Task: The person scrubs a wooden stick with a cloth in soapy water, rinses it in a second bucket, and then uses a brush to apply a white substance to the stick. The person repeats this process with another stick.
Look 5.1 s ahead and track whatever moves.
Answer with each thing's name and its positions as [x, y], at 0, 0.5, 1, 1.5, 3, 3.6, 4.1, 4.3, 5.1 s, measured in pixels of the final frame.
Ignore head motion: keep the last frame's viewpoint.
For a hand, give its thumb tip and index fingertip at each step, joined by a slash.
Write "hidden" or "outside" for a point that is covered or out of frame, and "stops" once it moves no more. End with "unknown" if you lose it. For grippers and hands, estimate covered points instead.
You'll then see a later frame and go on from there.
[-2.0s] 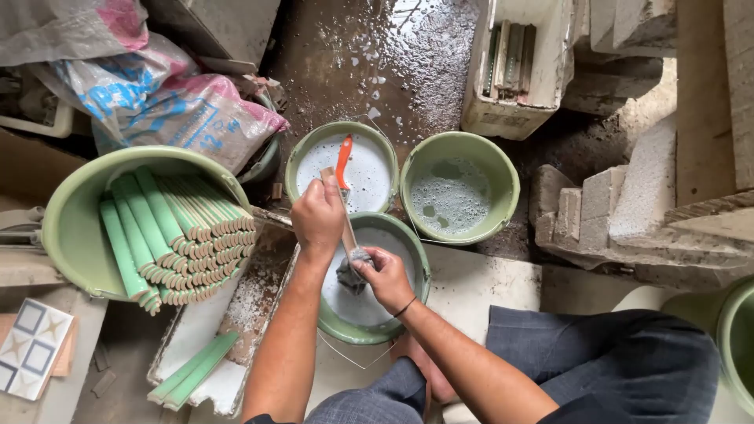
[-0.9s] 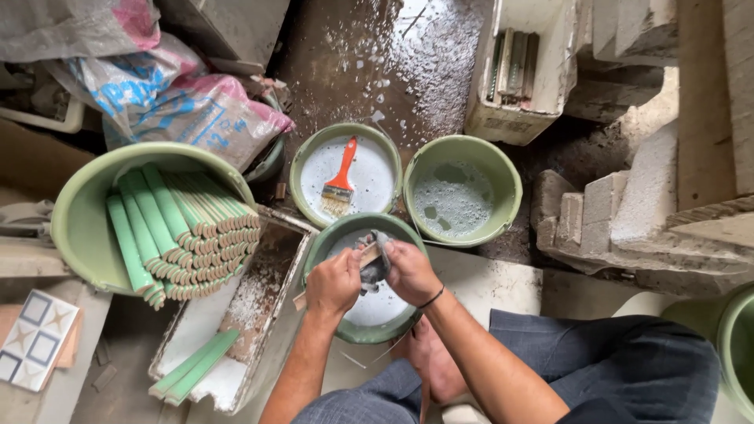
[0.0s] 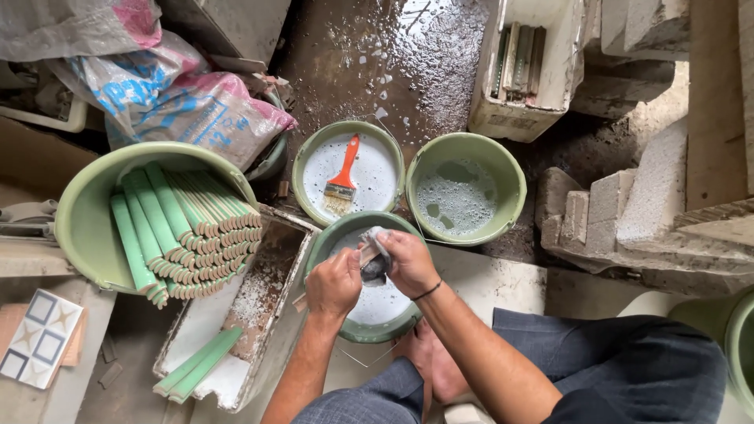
green and tan trim stick: [342, 272] [366, 260] [371, 257] [360, 246] [361, 252] [368, 268] [365, 265] [366, 255] [367, 251]
grey scrubbing cloth: [375, 257] [383, 235] [394, 229] [364, 252] [356, 266] [368, 237] [370, 236] [354, 266] [358, 265]
left hand: [357, 252]/[351, 268] [366, 269]/[365, 251] [360, 288]/[361, 286] [355, 277]/[356, 274] [352, 285]/[355, 286] [362, 302]/[361, 299] [361, 294]/[361, 301] [359, 288]/[362, 294] [354, 200]/[350, 221]
right hand: [377, 233]/[371, 238] [377, 225]/[378, 218] [385, 220]/[389, 209] [363, 255]/[361, 260] [348, 259]/[352, 271] [384, 218]/[374, 230] [375, 220]/[367, 241] [364, 245]/[362, 264] [359, 239]/[362, 258]

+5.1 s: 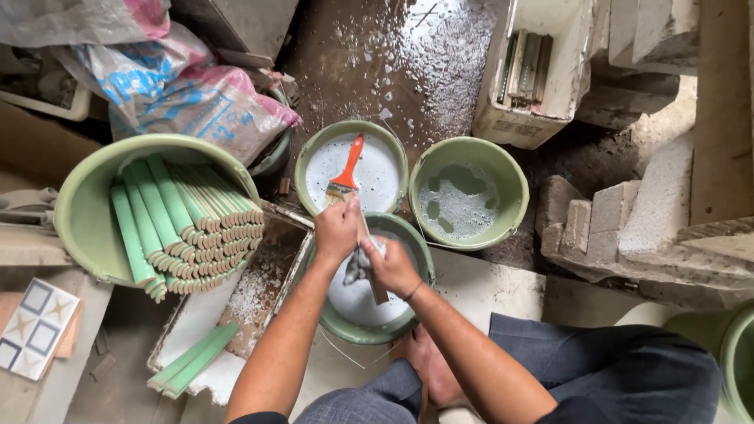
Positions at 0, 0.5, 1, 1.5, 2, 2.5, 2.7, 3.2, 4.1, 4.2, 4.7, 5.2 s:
green and tan trim stick: [368, 251] [371, 256] [348, 222] [346, 273] [337, 276] [342, 270] [345, 270] [338, 272] [335, 273] [336, 274] [325, 273] [343, 244]
grey scrubbing cloth: [358, 264] [363, 255] [371, 259] [392, 236] [382, 254] [383, 254] [386, 254] [380, 252] [372, 255] [380, 255] [404, 246] [371, 251]
left hand: [356, 199]/[352, 220] [354, 207]/[352, 226] [356, 215]/[355, 236] [355, 259]/[345, 255] [341, 265]/[340, 263] [338, 261]/[340, 257] [336, 262]/[340, 258] [335, 263]/[335, 259] [330, 268]/[331, 263] [332, 269]/[333, 264] [322, 269]/[316, 266] [350, 238]/[319, 221]
right hand: [360, 238]/[363, 257] [363, 229]/[363, 243] [369, 247]/[367, 245] [415, 222]/[402, 229] [387, 232]/[383, 243] [394, 229]/[377, 246] [404, 213]/[375, 246] [404, 225]/[383, 238] [388, 245]/[374, 245] [390, 237]/[378, 242] [429, 226]/[410, 238] [365, 269]/[368, 255]

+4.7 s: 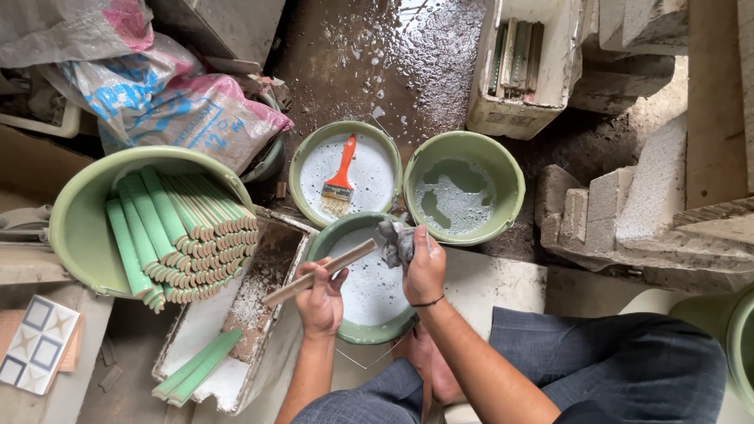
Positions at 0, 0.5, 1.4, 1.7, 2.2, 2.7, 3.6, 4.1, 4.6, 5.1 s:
green and tan trim stick: [320, 272] [337, 242] [376, 253] [373, 257] [378, 267] [371, 260] [375, 257] [331, 242] [320, 224] [330, 239]
grey scrubbing cloth: [396, 241] [361, 248] [383, 219] [363, 236] [379, 230] [365, 235] [365, 244] [351, 281] [379, 265] [358, 263]
left hand: [317, 268]/[311, 265] [343, 236]/[312, 220] [380, 281]/[366, 251] [379, 272]/[373, 272] [374, 296]/[370, 285] [357, 290]/[361, 282] [340, 232]/[342, 225] [286, 182]/[306, 189] [254, 189]/[276, 162] [298, 206]/[317, 188]
right hand: [421, 219]/[402, 233] [359, 265]/[361, 252] [379, 226]/[393, 205] [378, 226]/[370, 215] [375, 212]/[387, 204] [363, 217]/[389, 202] [354, 234]/[373, 204] [346, 281]/[355, 232] [359, 276]/[363, 238] [356, 270]/[360, 262]

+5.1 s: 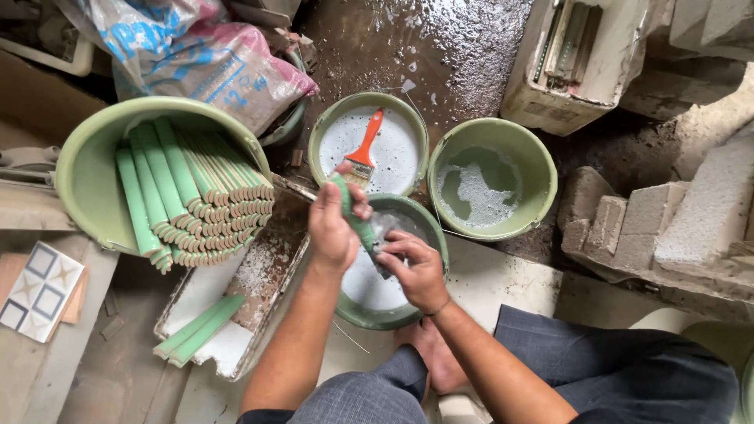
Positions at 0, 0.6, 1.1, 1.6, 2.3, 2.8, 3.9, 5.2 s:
green and tan trim stick: [357, 220] [355, 221] [417, 144] [462, 165] [463, 168] [467, 175] [462, 170] [466, 174]
left hand: [328, 182]/[349, 165] [316, 170]/[339, 156] [433, 122]/[443, 102] [473, 179]/[477, 170] [462, 174]/[471, 164] [465, 187]/[473, 182] [456, 181]/[471, 165] [467, 180]/[473, 177]
right hand: [377, 255]/[382, 247] [369, 258]/[374, 245] [482, 179]/[479, 171] [501, 167]/[492, 170] [493, 177]/[496, 176] [484, 152]/[476, 147] [488, 182]/[487, 183] [499, 167]/[497, 170]

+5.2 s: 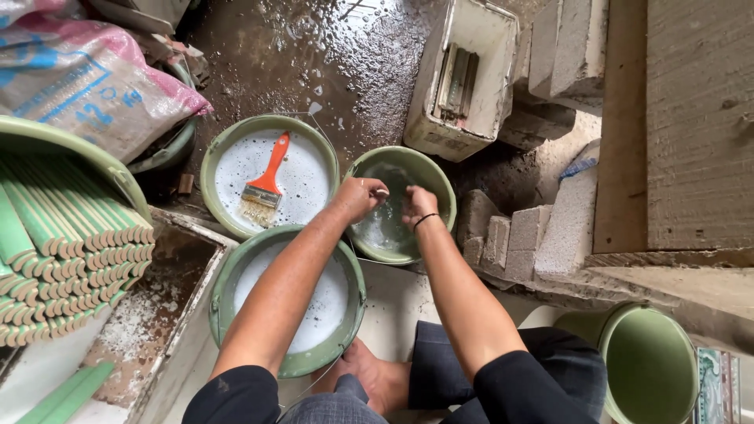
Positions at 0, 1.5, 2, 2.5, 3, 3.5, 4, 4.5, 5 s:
green and tan trim stick: [381, 194] [399, 168] [415, 174] [380, 190] [379, 193] [380, 189] [381, 197] [375, 193] [377, 192]
left hand: [381, 200]/[387, 197] [410, 153]/[416, 145] [384, 189]/[379, 150] [379, 200]/[380, 196] [372, 207]/[382, 203] [378, 196]/[379, 198] [386, 210]/[382, 200] [373, 202]/[389, 187] [384, 197]/[383, 183]
right hand: [408, 186]/[406, 189] [409, 202]/[406, 187] [464, 179]/[464, 179] [411, 174]/[405, 179] [397, 177]/[390, 187] [406, 198]/[411, 200] [410, 169]/[406, 169] [395, 176]/[380, 183] [404, 197]/[403, 197]

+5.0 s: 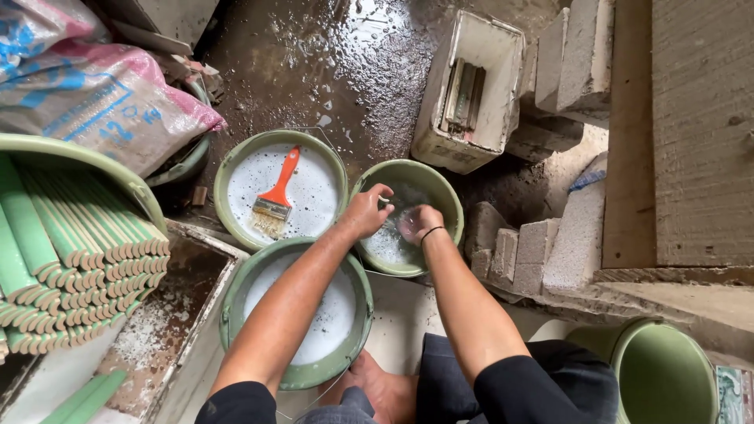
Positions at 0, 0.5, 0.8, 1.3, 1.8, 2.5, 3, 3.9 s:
left hand: [392, 209]/[391, 195] [375, 203]/[391, 195] [386, 203]/[396, 199] [380, 214]/[389, 206] [386, 211]/[400, 201] [383, 216]/[396, 187] stops
right hand: [411, 209]/[410, 209] [409, 197]/[407, 200] [408, 189]/[397, 198] [411, 207]/[402, 211] [414, 191]/[414, 192] [412, 189]/[410, 190] [406, 188]/[399, 189] [411, 208]/[419, 208]

